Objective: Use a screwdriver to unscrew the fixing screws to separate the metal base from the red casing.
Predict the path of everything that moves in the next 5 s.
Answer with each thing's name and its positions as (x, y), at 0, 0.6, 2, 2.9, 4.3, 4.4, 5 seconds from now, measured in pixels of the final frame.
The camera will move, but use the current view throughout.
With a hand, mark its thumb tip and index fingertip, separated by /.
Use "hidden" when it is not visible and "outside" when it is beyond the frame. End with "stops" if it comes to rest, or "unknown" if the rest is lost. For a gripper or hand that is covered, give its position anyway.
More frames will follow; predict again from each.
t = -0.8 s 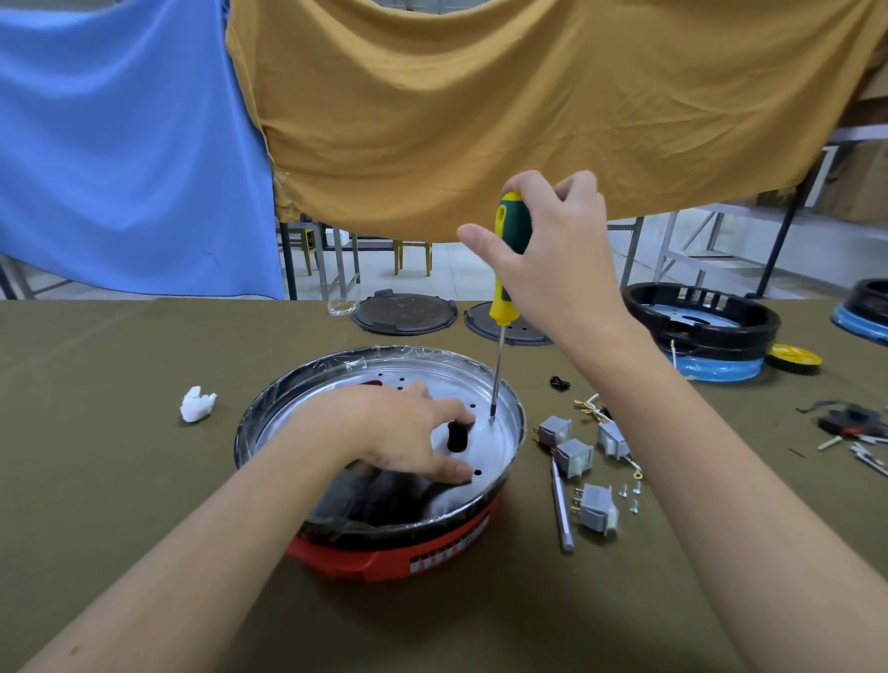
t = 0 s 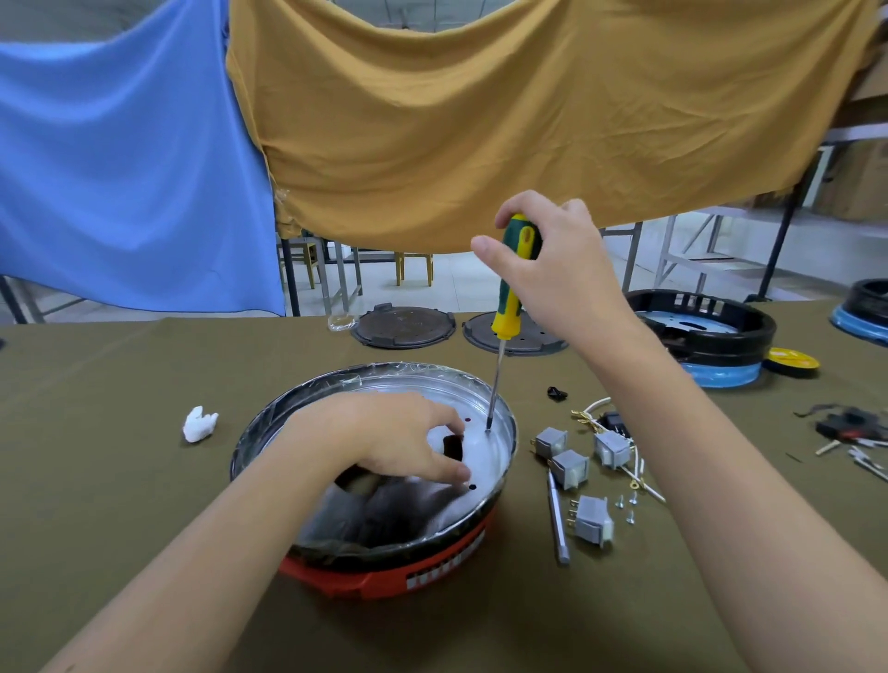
green and yellow screwdriver: (508, 314) (505, 313) (491, 310) (559, 253) (684, 458) (673, 462) (621, 510)
left hand: (474, 475)/(469, 427) (494, 427)/(486, 421) (491, 427)/(490, 426) (438, 378)/(436, 387) (511, 463)/(466, 474) (521, 484)/(467, 492) (493, 530)/(464, 505)
right hand: (474, 231)/(488, 220) (504, 234)/(481, 214) (492, 254)/(469, 204) (602, 179)/(633, 169) (667, 515)/(679, 506) (663, 521)/(668, 510) (592, 508)/(614, 529)

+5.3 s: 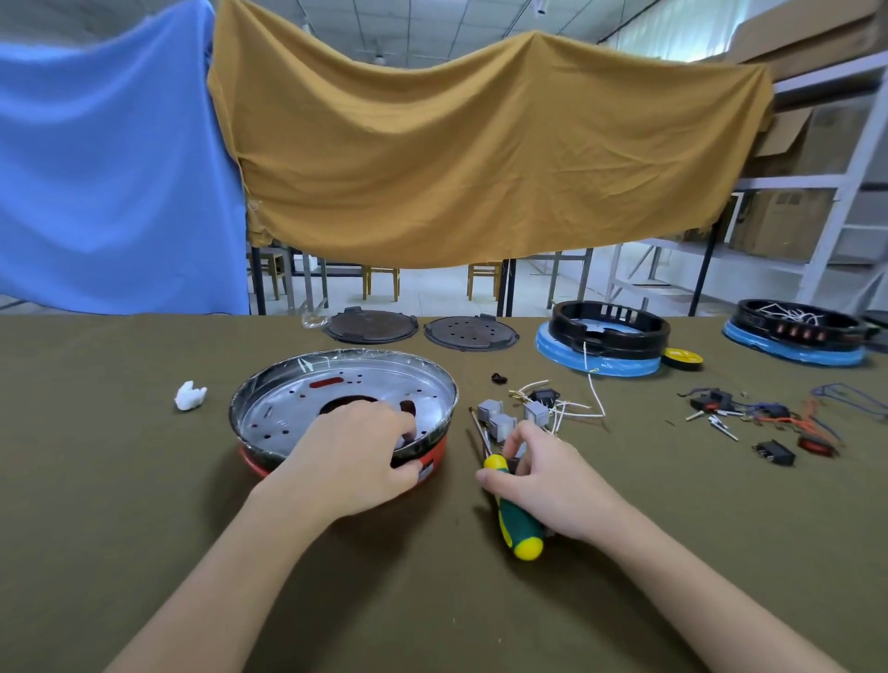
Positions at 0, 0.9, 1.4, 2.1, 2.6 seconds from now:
green and yellow screwdriver: (505, 488) (449, 495) stops
round metal base: (343, 405) (337, 308) (323, 329) (332, 401) (331, 404)
red plastic ring casing: (347, 469) (345, 436) (497, 365) (527, 397) (527, 400)
left hand: (431, 452)/(418, 436) (343, 359)/(354, 338) (340, 380)/(356, 360) (343, 449)/(338, 455) (363, 445)/(363, 444)
right hand: (474, 473)/(506, 460) (437, 421)/(434, 439) (582, 385)/(581, 394) (601, 387)/(599, 392) (609, 388)/(606, 380)

